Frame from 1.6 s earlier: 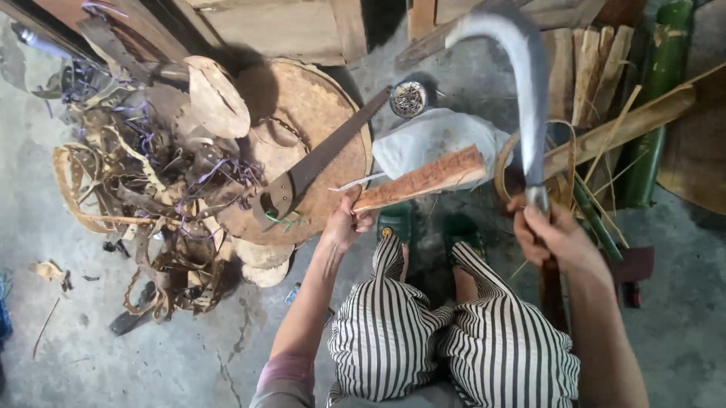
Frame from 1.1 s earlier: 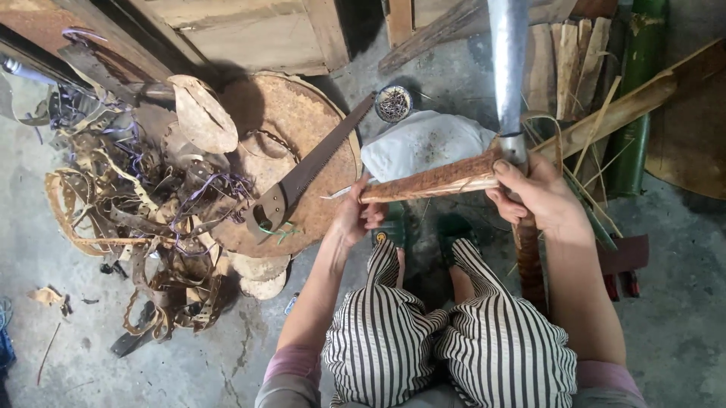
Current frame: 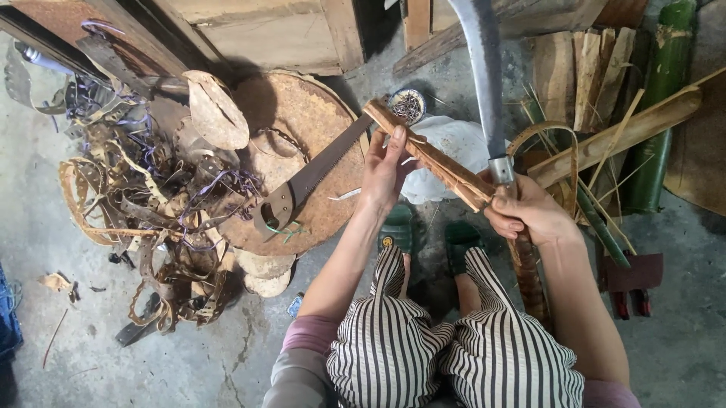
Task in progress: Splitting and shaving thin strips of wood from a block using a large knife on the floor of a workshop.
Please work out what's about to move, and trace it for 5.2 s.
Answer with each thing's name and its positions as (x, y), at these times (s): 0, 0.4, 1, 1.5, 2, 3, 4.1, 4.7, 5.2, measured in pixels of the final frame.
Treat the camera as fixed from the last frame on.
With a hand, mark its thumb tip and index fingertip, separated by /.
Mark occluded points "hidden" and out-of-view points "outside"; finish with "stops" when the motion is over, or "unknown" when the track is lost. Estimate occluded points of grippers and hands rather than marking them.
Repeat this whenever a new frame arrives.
large curved knife with wooden handle: (495, 136) (492, 138) (434, 152) (470, 169) (464, 182) (479, 185) (496, 180) (492, 144) (482, 133)
reddish-brown stick of wood: (429, 156) (429, 157) (427, 140) (421, 162) (416, 179) (432, 193) (432, 199) (406, 151) (414, 139)
left hand: (398, 131)/(399, 125) (402, 127)/(406, 128) (446, 164)/(418, 124) (439, 187)/(416, 143) (428, 202)/(414, 160) (440, 211)/(439, 174) (438, 215)/(437, 182) (429, 173)/(396, 127) (432, 161)/(411, 146)
right hand: (492, 202)/(475, 182) (478, 210)/(473, 181) (448, 210)/(458, 190) (453, 214)/(464, 205) (461, 214)/(466, 217) (472, 211)/(488, 216) (477, 207)/(495, 210) (478, 203)/(494, 181) (483, 188)/(487, 174)

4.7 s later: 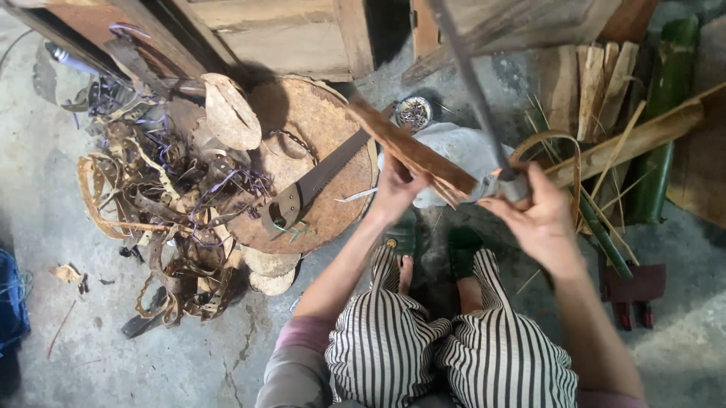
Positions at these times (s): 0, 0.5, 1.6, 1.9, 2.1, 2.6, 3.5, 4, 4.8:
large curved knife with wooden handle: (496, 145) (486, 135) (486, 89) (501, 106) (507, 114) (557, 117) (473, 162) (473, 166) (474, 184)
reddish-brown stick of wood: (413, 151) (421, 141) (457, 150) (459, 150) (449, 147) (465, 163) (430, 162) (445, 150) (439, 136)
left hand: (434, 173)/(404, 128) (437, 162)/(418, 147) (446, 166)/(446, 167) (433, 155)/(443, 142) (416, 149)/(431, 135) (412, 153)/(423, 145) (439, 173)/(435, 171) (442, 162)/(436, 142) (444, 153)/(435, 130)
right hand: (481, 202)/(496, 181) (486, 188)/(490, 174) (475, 139)/(483, 133) (486, 155)/(485, 142) (488, 168)/(492, 151) (520, 159)/(520, 156) (458, 208)/(464, 202) (484, 215)/(483, 202) (486, 235)/(491, 235)

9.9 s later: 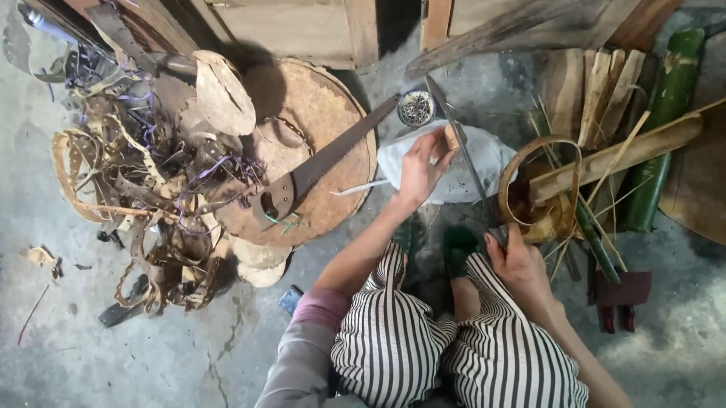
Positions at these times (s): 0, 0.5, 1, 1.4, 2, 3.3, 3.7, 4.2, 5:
large curved knife with wooden handle: (478, 181) (475, 184) (480, 183) (483, 180) (482, 182) (500, 182) (488, 177) (485, 179) (507, 175)
reddish-brown stick of wood: (450, 139) (449, 143) (451, 137) (455, 137) (454, 140) (459, 131) (449, 130) (447, 131) (467, 111)
left hand: (457, 152)/(446, 131) (457, 155)/(445, 140) (455, 151)/(445, 129) (463, 153)/(454, 133) (459, 157)/(446, 143) (435, 167)/(418, 118) (396, 156)/(398, 135) (386, 161)/(390, 148) (379, 169)/(385, 158)
right hand: (483, 241)/(499, 233) (479, 234)/(496, 233) (484, 236)/(501, 230) (486, 237)/(500, 241) (486, 235)/(499, 242) (492, 242)/(507, 248) (487, 236)/(506, 240) (480, 236)/(499, 239) (500, 235)/(518, 237)

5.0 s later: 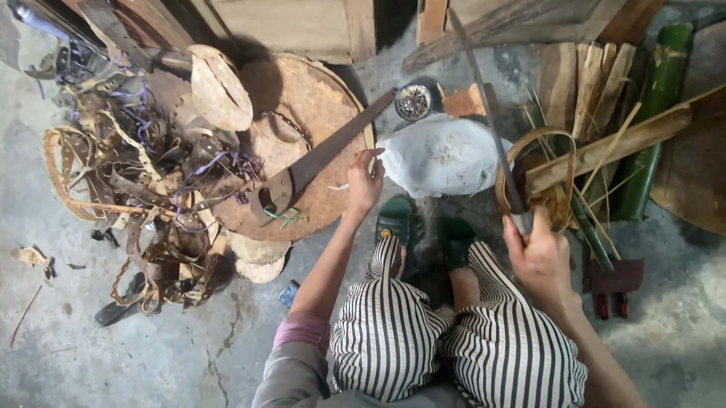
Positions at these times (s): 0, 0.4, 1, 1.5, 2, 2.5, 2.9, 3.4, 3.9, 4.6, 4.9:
large curved knife with wooden handle: (505, 164) (505, 163) (486, 165) (486, 169) (482, 165) (498, 168) (497, 164) (490, 163) (475, 165) stops
reddish-brown stick of wood: (465, 102) (467, 102) (458, 128) (461, 131) (453, 120) (463, 108) (461, 110) (461, 107) (448, 121) (455, 108) (455, 113)
left hand: (378, 162)/(384, 151) (379, 164)/(386, 152) (384, 169)/(390, 158) (388, 172)/(394, 161) stops
right hand: (499, 224)/(516, 225) (499, 226)/(516, 226) (490, 214)/(504, 219) (490, 222)/(502, 229) (487, 213)/(500, 219) (492, 217)/(503, 224) (489, 225)/(501, 230) (488, 218)/(504, 229) (478, 207)/(493, 215) (475, 211)/(489, 214) (480, 201)/(494, 205)

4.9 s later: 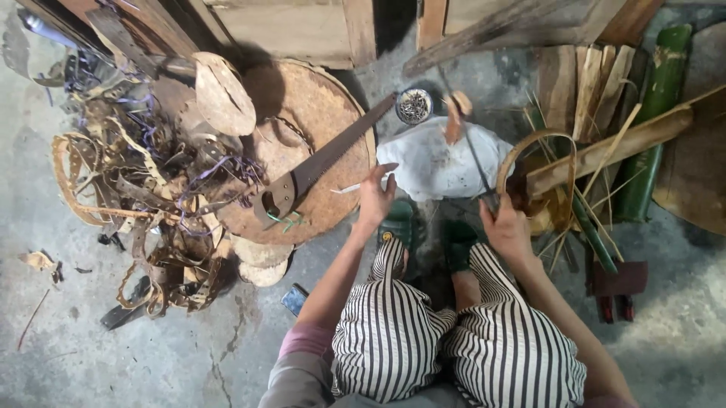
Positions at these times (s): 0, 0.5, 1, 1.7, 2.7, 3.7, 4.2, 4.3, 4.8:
large curved knife with wooden handle: (478, 163) (474, 175) (466, 178) (479, 169) (498, 155) (503, 154) (483, 187) (486, 200) (474, 228)
reddish-brown stick of wood: (456, 116) (453, 127) (441, 129) (455, 114) (482, 96) (493, 100) (485, 206) (481, 212) (466, 226)
left hand: (391, 177)/(398, 165) (394, 176)/(401, 166) (393, 177)/(399, 166) (389, 177)/(395, 166) (393, 174)/(399, 163) (392, 171)/(398, 160) (404, 149)/(438, 147) (413, 151)/(446, 154) (409, 161)/(445, 186)
right hand: (482, 203)/(496, 207) (481, 211)/(494, 222) (474, 215)/(491, 221) (486, 214)/(498, 222) (494, 202)/(505, 214) (494, 212)/(503, 213) (505, 269)/(516, 250) (513, 278)/(519, 256) (503, 281)/(505, 266)

